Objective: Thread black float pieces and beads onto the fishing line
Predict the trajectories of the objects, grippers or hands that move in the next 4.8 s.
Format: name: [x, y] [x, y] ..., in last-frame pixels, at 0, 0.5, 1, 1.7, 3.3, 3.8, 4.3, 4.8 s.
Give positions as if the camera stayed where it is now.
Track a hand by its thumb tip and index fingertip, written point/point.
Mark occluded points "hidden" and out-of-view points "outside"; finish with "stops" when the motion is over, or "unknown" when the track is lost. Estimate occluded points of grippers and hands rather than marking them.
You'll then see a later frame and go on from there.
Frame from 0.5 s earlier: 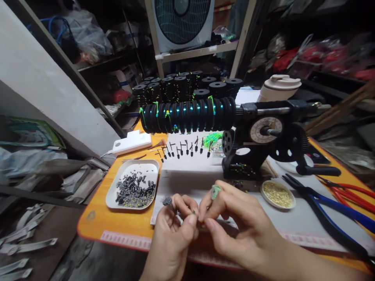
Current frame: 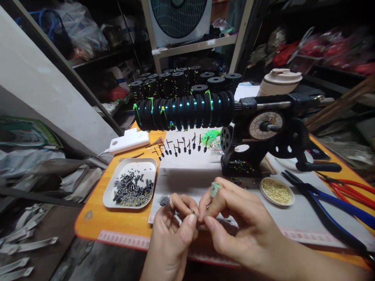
gray bead bundle: [165, 201] [165, 202] [161, 203] [172, 233] [145, 228] [160, 225] [173, 205] [188, 209]
orange bead bundle on dark wires: [183, 220] [183, 220] [183, 220] [183, 220] [183, 220] [180, 204] [184, 193] [188, 196]
left hand: [201, 211]/[188, 221] [203, 213]/[188, 225] [202, 210]/[188, 220] [196, 214]/[193, 223] [172, 216]/[178, 213] [176, 206]/[177, 218] [180, 204]/[177, 194] [194, 209]/[197, 213]
right hand: [206, 217]/[219, 229] [207, 215]/[217, 229] [207, 218]/[215, 230] [201, 208]/[194, 214] [200, 229]/[195, 240] [203, 203]/[202, 214] [198, 207]/[192, 213] [197, 207]/[192, 214]

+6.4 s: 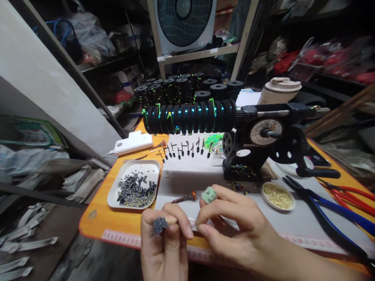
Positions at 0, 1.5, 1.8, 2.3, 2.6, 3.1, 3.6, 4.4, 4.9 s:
gray bead bundle: [160, 225] [166, 187] [179, 192] [181, 214] [168, 211] [160, 214] [169, 215] [175, 203] [191, 205]
orange bead bundle on dark wires: [188, 197] [188, 197] [191, 192] [193, 206] [180, 203] [172, 208] [179, 208] [183, 199] [189, 201]
left hand: [170, 220]/[175, 231] [171, 192]/[172, 190] [184, 192]/[187, 201] [201, 203]/[196, 216] [190, 203]/[190, 211] [182, 209]/[181, 215] [189, 209]/[189, 210] [178, 204]/[182, 201] [197, 206]/[204, 211]
right hand: [202, 225]/[199, 232] [207, 200]/[211, 210] [207, 198]/[205, 205] [201, 203]/[198, 206] [203, 204]/[201, 211] [206, 205]/[196, 208] [204, 215]/[193, 216] [207, 200]/[210, 208] [202, 204]/[196, 207]

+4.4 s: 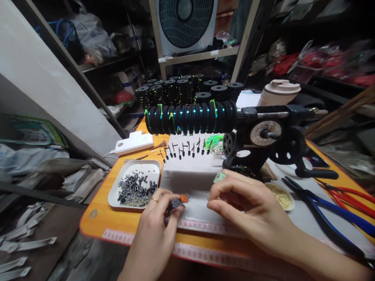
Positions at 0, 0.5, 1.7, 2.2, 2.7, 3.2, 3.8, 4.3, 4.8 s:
gray bead bundle: [176, 203] [191, 204] [170, 214] [169, 215] [173, 214] [187, 212] [171, 222] [181, 220] [168, 224]
left hand: [178, 204]/[183, 201] [198, 205]/[204, 211] [175, 210]/[177, 228] [178, 209]/[180, 223] [185, 214]/[182, 229] [196, 211]/[198, 217] [179, 216]/[184, 224] [191, 217]/[194, 224] [178, 217]/[182, 223]
right hand: [208, 199]/[211, 208] [202, 203]/[197, 206] [204, 206]/[198, 215] [206, 214]/[202, 223] [204, 212]/[201, 222] [203, 212]/[198, 217] [202, 215]/[196, 224] [204, 213]/[195, 216] [205, 221]/[205, 227]

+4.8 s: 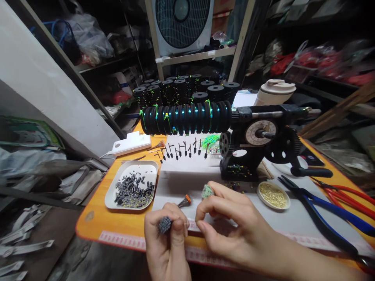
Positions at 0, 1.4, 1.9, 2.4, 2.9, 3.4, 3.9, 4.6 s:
gray bead bundle: [165, 225] hidden hidden [136, 171] [141, 172] [150, 212] [156, 214] [158, 223]
small black float piece: hidden hidden hidden hidden hidden [183, 224] [193, 231] [196, 233]
right hand: [202, 222]/[201, 228] [191, 260]/[198, 271] [203, 242]/[221, 260] [202, 225]/[194, 238] [202, 223]/[200, 244] [208, 232]/[225, 254] [211, 236]/[230, 247] [209, 237]/[227, 251]

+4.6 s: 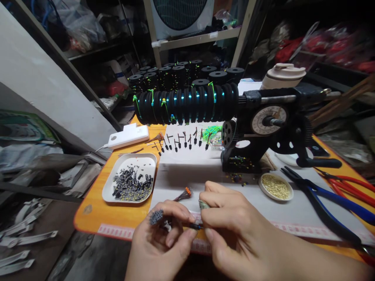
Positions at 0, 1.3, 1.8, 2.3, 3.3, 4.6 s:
gray bead bundle: [156, 217] hidden hidden [171, 195] [171, 204] [126, 239]
right hand: [210, 231]/[229, 245] [206, 225]/[204, 227] [206, 215]/[180, 200] [199, 208]/[196, 218] [199, 204]/[194, 214] [207, 208]/[200, 217]

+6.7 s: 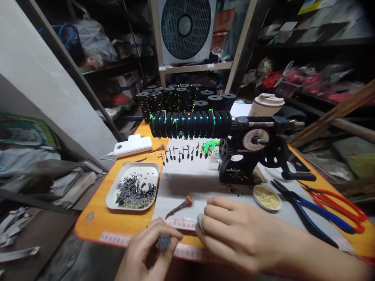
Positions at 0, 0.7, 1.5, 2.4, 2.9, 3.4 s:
gray bead bundle: hidden [170, 204] [171, 215] [175, 225] [165, 226] [173, 234]
orange bead bundle on dark wires: [185, 204] [181, 193] [183, 204] [187, 211] [179, 212] [183, 216]
right hand: [205, 238]/[207, 242] [207, 198]/[206, 206] [205, 212]/[202, 221] [207, 208]/[205, 217] [209, 206]/[201, 215] [210, 219]/[205, 224]

